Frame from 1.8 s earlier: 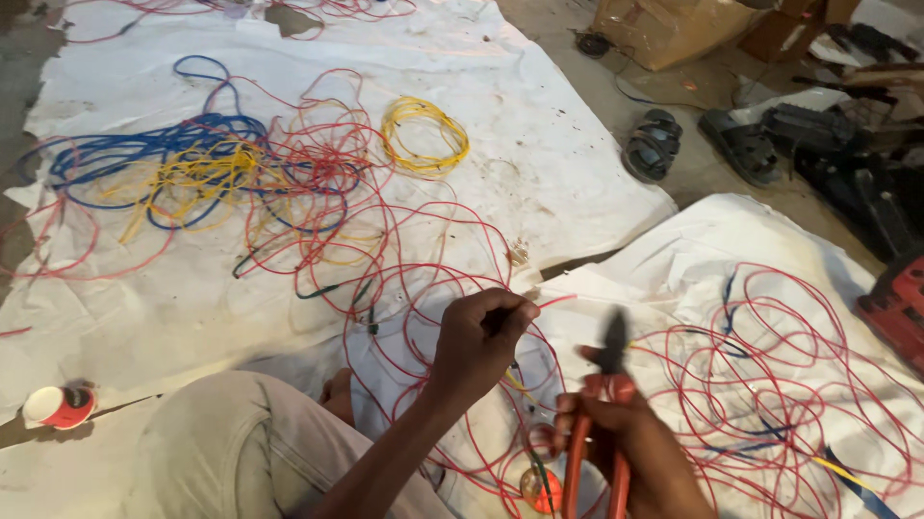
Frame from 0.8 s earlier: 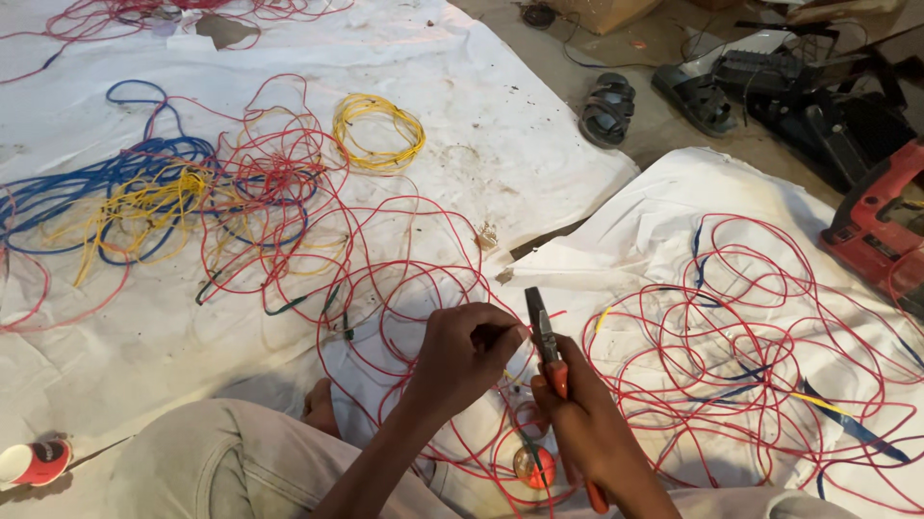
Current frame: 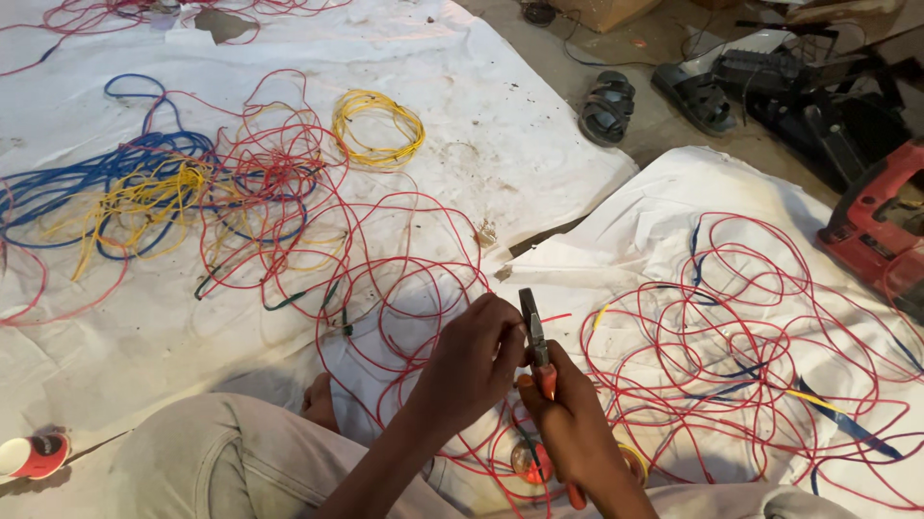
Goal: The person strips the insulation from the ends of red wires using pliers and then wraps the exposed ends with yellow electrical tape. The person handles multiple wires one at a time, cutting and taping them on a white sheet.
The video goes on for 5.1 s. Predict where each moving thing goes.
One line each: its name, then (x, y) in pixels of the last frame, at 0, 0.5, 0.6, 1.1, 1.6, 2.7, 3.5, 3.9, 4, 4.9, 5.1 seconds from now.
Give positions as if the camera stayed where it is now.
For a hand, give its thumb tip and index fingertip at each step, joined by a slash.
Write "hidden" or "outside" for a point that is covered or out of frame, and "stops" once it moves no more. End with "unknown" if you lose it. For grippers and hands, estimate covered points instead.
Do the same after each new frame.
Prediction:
red-handled pliers: (544, 375) (546, 376) (547, 375) (543, 377) (553, 370) (596, 387) (579, 406) (578, 404) (578, 404) (678, 388) (617, 395)
long red wire: (525, 324) (530, 325) (531, 323) (528, 326) (519, 341) (535, 338) (551, 334) (546, 337) (547, 335) (477, 297) (516, 289)
left hand: (521, 333)/(514, 336) (520, 330)/(517, 325) (523, 331)/(519, 329) (520, 335)/(514, 332) (510, 379)/(518, 451) (577, 372)/(527, 372) (559, 358)/(525, 361) (560, 359)/(519, 356) (560, 359)/(516, 354) (526, 323)/(464, 322) (510, 333)/(516, 302)
right hand: (527, 385)/(527, 378) (528, 376)/(529, 355) (528, 377)/(532, 357) (525, 384)/(525, 373) (543, 386)/(543, 347) (570, 421)/(591, 401) (556, 396)/(554, 388) (557, 389)/(564, 383) (556, 389)/(563, 382) (674, 348)/(676, 367) (595, 373)/(609, 382)

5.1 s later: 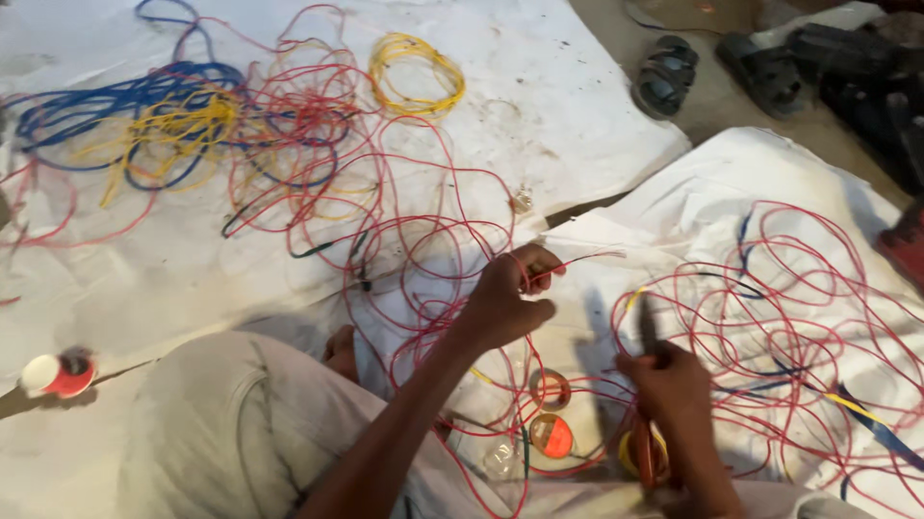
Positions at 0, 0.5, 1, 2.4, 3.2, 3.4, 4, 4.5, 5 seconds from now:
red-handled pliers: (650, 386) (620, 383) stops
long red wire: (560, 267) (590, 308) (598, 320) (642, 315) (624, 317) (615, 318) (621, 325) (645, 317) (619, 317)
long red wire: hidden hidden hidden (399, 262) (530, 309) (537, 305) (584, 320) (572, 234) (594, 320)
left hand: (549, 311)/(557, 281) (580, 318)/(606, 297) (589, 333)/(591, 321) (413, 305)/(411, 294) (533, 337)/(549, 334) (560, 321)/(566, 315) (594, 329)/(588, 320) (558, 263)/(565, 270) (597, 322)/(600, 321)
right hand: (629, 362)/(641, 373) (613, 334)/(612, 322) (602, 329)/(603, 321) (641, 323)/(630, 319) (626, 327)/(621, 319) (619, 329)/(614, 322) (607, 325)/(600, 325) (656, 309)/(626, 304) (616, 322)/(610, 319)

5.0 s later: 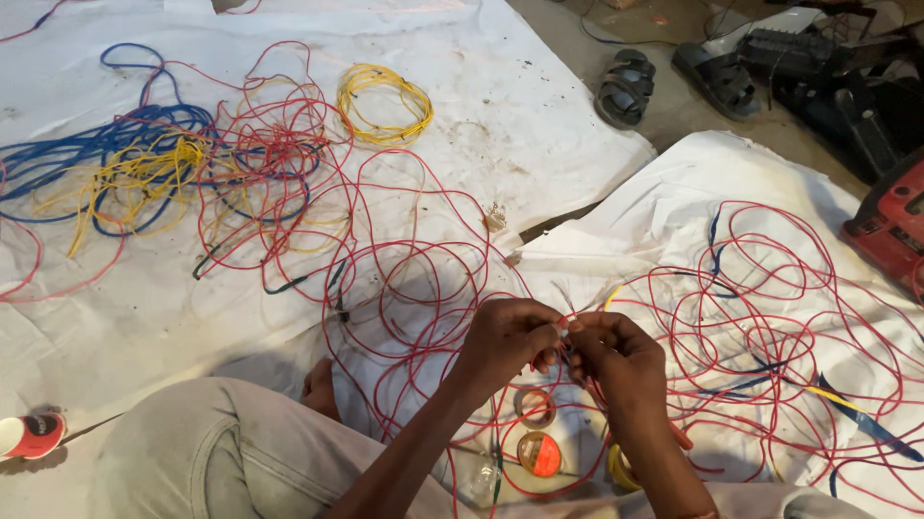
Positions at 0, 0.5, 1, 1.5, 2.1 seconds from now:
long red wire: (580, 324) (577, 329) (578, 332) (572, 334) (561, 335)
right hand: (578, 330)/(573, 327) (583, 325)/(570, 334) (582, 331)/(570, 343) stops

